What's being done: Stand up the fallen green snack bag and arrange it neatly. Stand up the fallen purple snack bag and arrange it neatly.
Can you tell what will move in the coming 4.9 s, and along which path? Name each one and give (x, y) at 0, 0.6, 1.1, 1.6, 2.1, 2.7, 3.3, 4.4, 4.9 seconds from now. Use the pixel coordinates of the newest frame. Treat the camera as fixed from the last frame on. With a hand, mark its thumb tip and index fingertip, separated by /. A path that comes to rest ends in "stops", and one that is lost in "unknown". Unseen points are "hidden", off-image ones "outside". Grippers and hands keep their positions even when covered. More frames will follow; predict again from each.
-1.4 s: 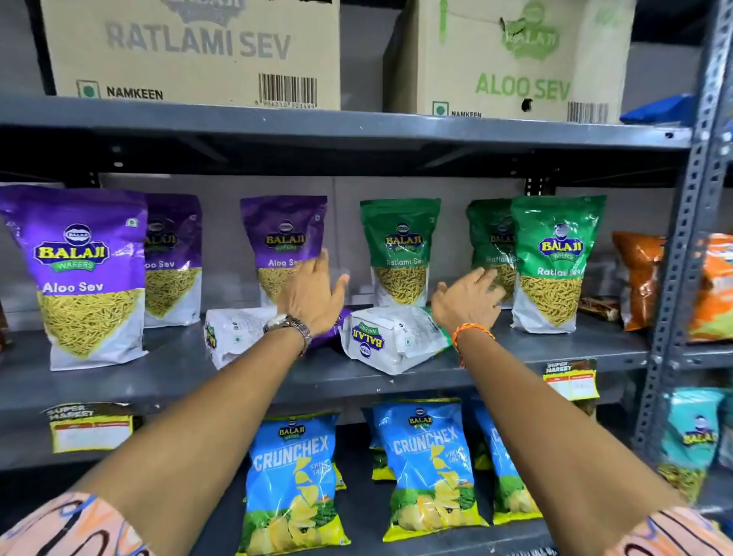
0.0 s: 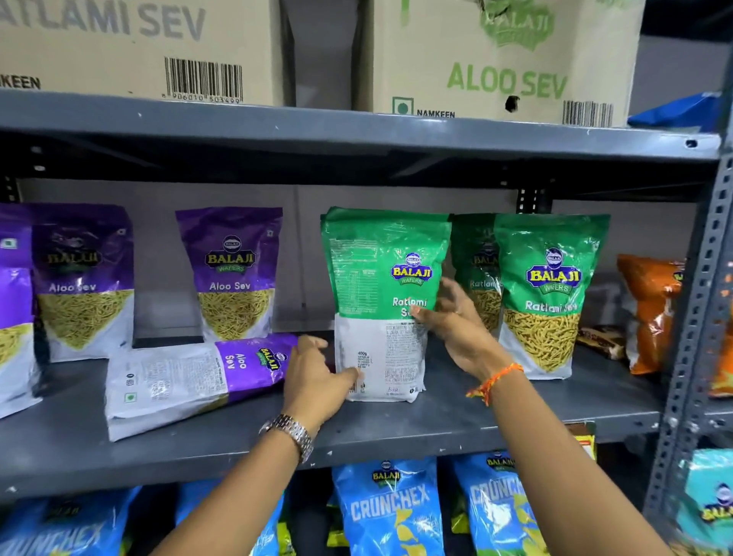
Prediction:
purple Aloo Sev bag: (200, 381) (200, 381) (200, 381) (200, 381) (221, 377) (206, 308) (223, 309) (215, 304) (198, 313)
left hand: (365, 375)/(333, 352) (351, 310)/(380, 321) (423, 349)/(375, 334) (340, 339)/(314, 317) (184, 347)/(184, 354) (179, 372)/(171, 327) (169, 313)/(173, 337) (171, 400)/(190, 357) (139, 434)/(165, 388)
right hand: (408, 317)/(423, 282) (429, 368)/(415, 341) (409, 361)/(396, 329) (411, 356)/(435, 325) (229, 354)/(258, 340) (225, 294)/(227, 256) (213, 381)/(225, 335) (203, 380)/(214, 342) (177, 402)/(207, 360)

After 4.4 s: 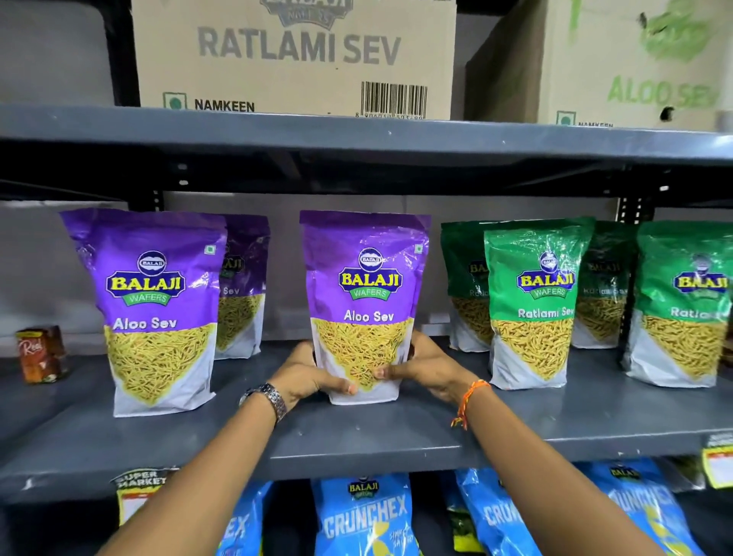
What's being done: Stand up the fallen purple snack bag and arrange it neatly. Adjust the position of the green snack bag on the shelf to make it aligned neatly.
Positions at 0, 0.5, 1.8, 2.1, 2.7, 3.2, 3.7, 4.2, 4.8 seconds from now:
green Ratlami Sev bag: (535, 304) (535, 304) (535, 304) (535, 304) (535, 304) (529, 304) (550, 316) (565, 316) (565, 316)
purple Aloo Sev bag: (364, 307) (370, 315) (373, 321) stops
purple Aloo Sev bag: (155, 312) (155, 312) (187, 318) (180, 321) (155, 321) (155, 321) (155, 321) hidden hidden
left hand: (354, 396)/(345, 358) (362, 425)/(340, 385) (141, 419)/(134, 366) (114, 427)/(118, 367) (256, 369)/(210, 329) (539, 371)/(492, 338) (555, 402)/(525, 359) (652, 398)/(618, 351) (730, 377)/(654, 344)
right hand: (374, 378)/(370, 343) (378, 397)/(383, 360) (162, 396)/(180, 356) (157, 403)/(176, 361) (514, 336)/(529, 303) (561, 370)/(552, 335) (580, 397)/(570, 356) (719, 351)/outside (713, 348)/(694, 337)

